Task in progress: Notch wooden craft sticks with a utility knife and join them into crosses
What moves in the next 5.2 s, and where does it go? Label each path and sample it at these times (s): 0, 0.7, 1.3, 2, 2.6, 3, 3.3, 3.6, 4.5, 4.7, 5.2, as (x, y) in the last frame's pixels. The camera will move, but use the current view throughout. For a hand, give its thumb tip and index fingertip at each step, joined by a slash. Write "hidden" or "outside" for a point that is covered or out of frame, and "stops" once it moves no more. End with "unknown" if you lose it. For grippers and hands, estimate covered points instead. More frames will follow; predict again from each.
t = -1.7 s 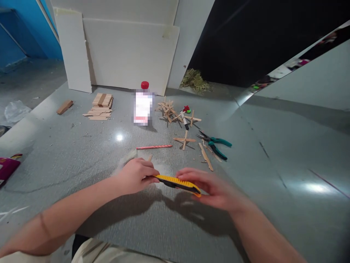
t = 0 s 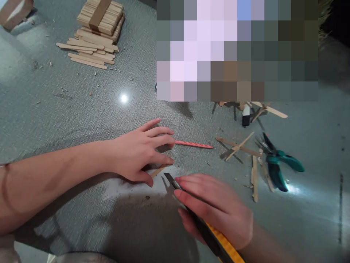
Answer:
yellow and black utility knife: (211, 232) (201, 214) (199, 222) (198, 216) (196, 216) (197, 217) (196, 216) (193, 220) (197, 218) (196, 217) (192, 220)
left hand: (153, 185)/(172, 165) (150, 183)/(178, 171) (151, 187)/(172, 175) (154, 183)/(173, 173) (155, 182)/(176, 171) (156, 183)/(176, 171) (155, 183)/(175, 172) (156, 183)/(176, 172) (157, 185)/(175, 173) (156, 186)/(175, 173) (159, 180)/(174, 173)
right hand: (183, 209)/(172, 197) (180, 197)/(168, 186) (173, 206)/(166, 195) (179, 197)/(169, 191) (179, 193)/(167, 191) (177, 195)/(167, 194) (177, 195)/(167, 193) (174, 196)/(164, 194) (178, 196)/(167, 190) (179, 197)/(168, 190) (175, 199)/(164, 190)

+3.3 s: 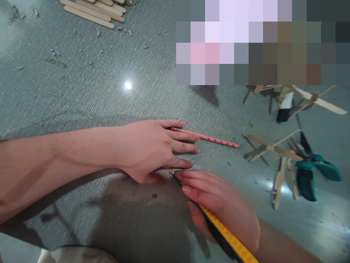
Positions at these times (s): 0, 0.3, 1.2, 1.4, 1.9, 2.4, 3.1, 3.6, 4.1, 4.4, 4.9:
yellow and black utility knife: (217, 226) (212, 230) (218, 229) (217, 228) (212, 232) (216, 230) (210, 233) (215, 227) (218, 230) (220, 232) (216, 229)
left hand: (163, 179)/(188, 168) (163, 180)/(189, 169) (165, 182)/(188, 169) (164, 182)/(187, 169) (168, 176)/(185, 170) (168, 176)/(186, 169) (169, 176)/(185, 168) stops
right hand: (189, 196)/(178, 193) (185, 196)/(174, 194) (191, 197)/(180, 191) (192, 198)/(181, 191) (187, 201)/(177, 191) (188, 197)/(178, 190) (189, 204)/(175, 194) (188, 196)/(178, 190) unknown

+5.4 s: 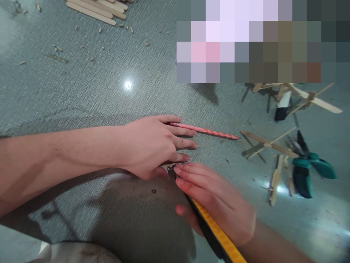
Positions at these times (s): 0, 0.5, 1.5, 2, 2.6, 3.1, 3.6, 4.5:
yellow and black utility knife: (211, 224) (212, 222) (213, 218) (211, 218) (208, 218) (210, 219) (205, 220) (205, 220)

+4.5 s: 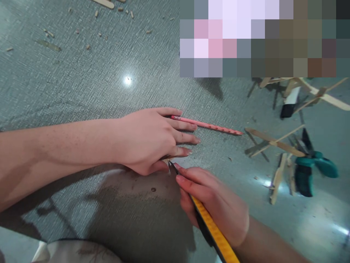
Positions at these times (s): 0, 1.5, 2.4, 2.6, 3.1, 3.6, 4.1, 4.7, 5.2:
yellow and black utility knife: (207, 221) (207, 221) (210, 221) (211, 223) (253, 223) (268, 229) (293, 235) (290, 232) (286, 231)
wooden craft stick: (167, 160) (167, 160) (167, 159) (167, 158) (166, 159) (162, 165) (168, 171) stops
left hand: (165, 166)/(186, 157) (167, 167)/(185, 158) (167, 167)/(187, 158) (165, 167)/(185, 159) (171, 172)/(183, 158) (172, 153)/(175, 162) (171, 158)/(170, 168) (172, 157)/(170, 167) (177, 157)/(170, 167)
right hand: (184, 188)/(169, 182) (182, 188)/(168, 187) (184, 188)/(175, 176) (184, 187)/(172, 180) (211, 197)/(204, 185) (215, 194)/(211, 185) (237, 204)/(219, 184) (230, 193)/(217, 180) (225, 194)/(215, 184)

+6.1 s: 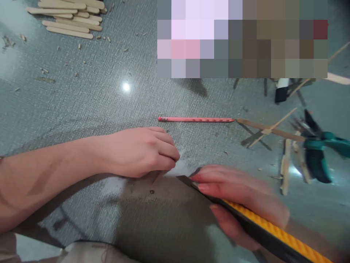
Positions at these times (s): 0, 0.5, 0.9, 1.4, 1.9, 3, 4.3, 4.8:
yellow and black utility knife: (260, 225) (279, 220) (280, 224) (232, 223) (225, 213) (222, 211) (217, 209) (211, 214)
wooden craft stick: (159, 175) (168, 160) (172, 167) (180, 154) (182, 153) (182, 153) (185, 149) (183, 154)
left hand: (167, 169)/(167, 175) (159, 171)/(155, 175) (162, 170)/(159, 170) (172, 173)/(175, 163) (176, 177)/(180, 166) (180, 173)/(180, 165) (182, 165)/(177, 168) (175, 165)/(174, 165)
right hand: (212, 198)/(197, 193) (229, 198)/(223, 184) (225, 192)/(216, 180) (209, 198)/(207, 180) (200, 186)/(197, 171) (195, 183)/(193, 171) (188, 177)/(188, 164) (192, 189)/(189, 195)

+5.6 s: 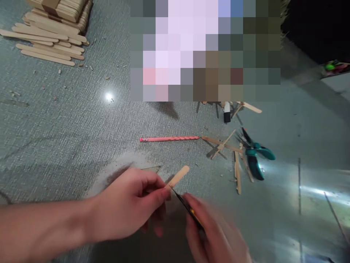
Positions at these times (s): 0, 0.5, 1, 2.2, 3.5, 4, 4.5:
yellow and black utility knife: (195, 216) (193, 209) (184, 200) (180, 195) (177, 201) (176, 204) (177, 206)
wooden craft stick: (171, 184) (175, 188) (174, 188) (169, 184) (171, 186) (172, 192) (173, 194)
left hand: (176, 192)/(167, 207) (179, 193)/(172, 216) (173, 194)/(168, 214) (174, 204)/(155, 205) (163, 195)/(161, 196) (169, 217)/(168, 213) (167, 214)/(168, 210)
right hand: (192, 219)/(184, 199) (190, 213)/(181, 198) (187, 212)/(177, 199) (187, 204)/(175, 198) (181, 209)/(177, 216) (181, 214)/(175, 219) (184, 216)/(176, 220)

